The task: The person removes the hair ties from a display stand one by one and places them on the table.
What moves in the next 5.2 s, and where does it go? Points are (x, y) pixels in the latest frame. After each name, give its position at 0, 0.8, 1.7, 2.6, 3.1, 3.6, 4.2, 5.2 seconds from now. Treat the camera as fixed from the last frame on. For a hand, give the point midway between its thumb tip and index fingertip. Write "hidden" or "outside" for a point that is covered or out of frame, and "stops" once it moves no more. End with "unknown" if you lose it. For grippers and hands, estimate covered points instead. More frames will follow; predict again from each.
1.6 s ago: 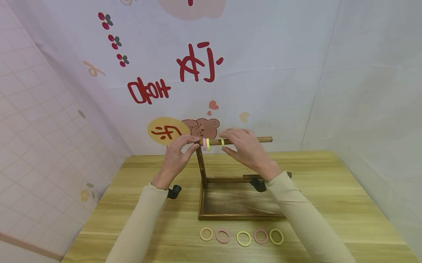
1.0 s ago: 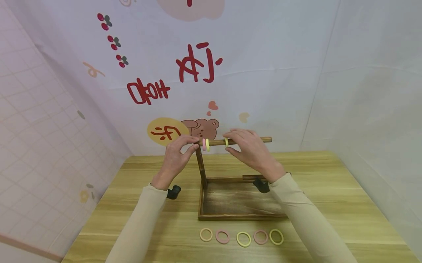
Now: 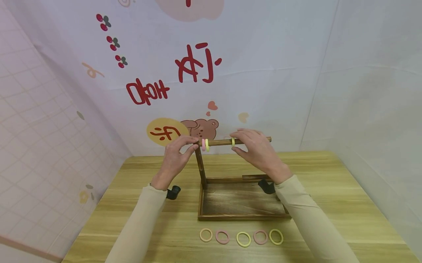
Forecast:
yellow hair tie: (233, 142) (239, 142) (245, 141) (251, 141) (254, 141) (257, 141) (260, 140) (267, 139)
right hand: (232, 143) (238, 143) (243, 142) (250, 142) (253, 142) (255, 142) (259, 142) (266, 141)

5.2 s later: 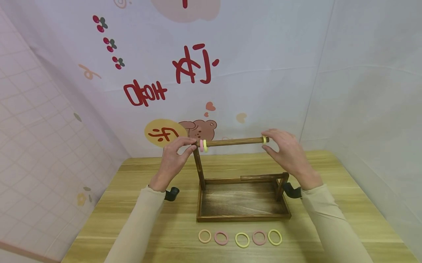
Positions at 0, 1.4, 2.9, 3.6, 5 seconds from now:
yellow hair tie: (265, 140) (274, 141) (285, 158) (286, 171) (289, 204)
right hand: (264, 141) (274, 142) (283, 159) (286, 173) (289, 206)

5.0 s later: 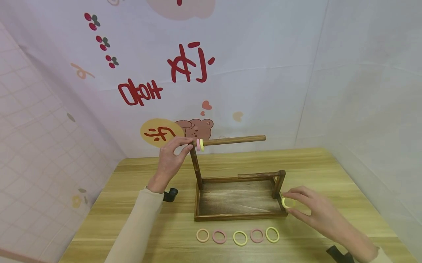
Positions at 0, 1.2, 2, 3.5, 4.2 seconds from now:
yellow hair tie: (286, 202) (287, 224) (286, 231) (285, 236) (285, 236)
right hand: (286, 204) (286, 226) (286, 234) (281, 223) (268, 209)

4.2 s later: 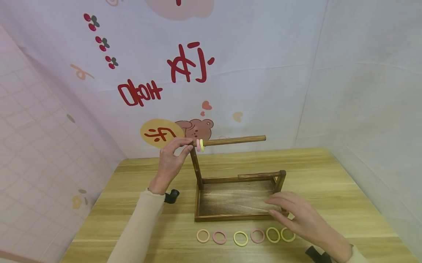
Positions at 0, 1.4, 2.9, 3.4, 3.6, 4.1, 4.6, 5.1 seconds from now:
right hand: (268, 209) (234, 175) (205, 150) (201, 148) stops

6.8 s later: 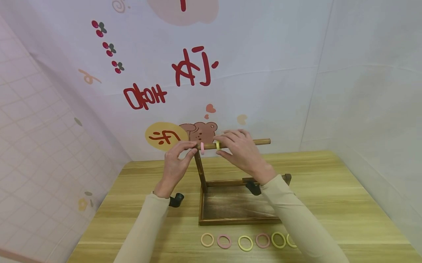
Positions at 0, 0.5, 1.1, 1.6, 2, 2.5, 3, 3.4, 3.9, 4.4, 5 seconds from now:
yellow hair tie: (218, 146) (222, 145) (226, 145) (229, 145) (232, 144) (235, 143) (237, 144) (239, 144) (242, 144) (244, 144) (247, 144)
right hand: (215, 147) (220, 145) (224, 145) (227, 145) (230, 144) (233, 144) (235, 144) (237, 145) (240, 144) (243, 144) (245, 144)

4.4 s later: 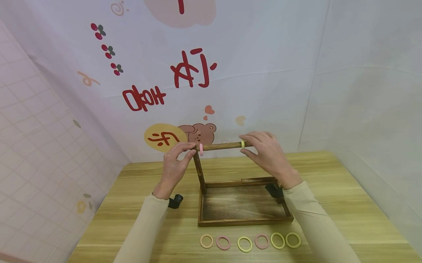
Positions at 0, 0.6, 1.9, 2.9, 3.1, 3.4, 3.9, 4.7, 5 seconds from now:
yellow hair tie: (243, 145) (246, 144) hidden (259, 143) (261, 143) (263, 142) (267, 142) (274, 143) (277, 146)

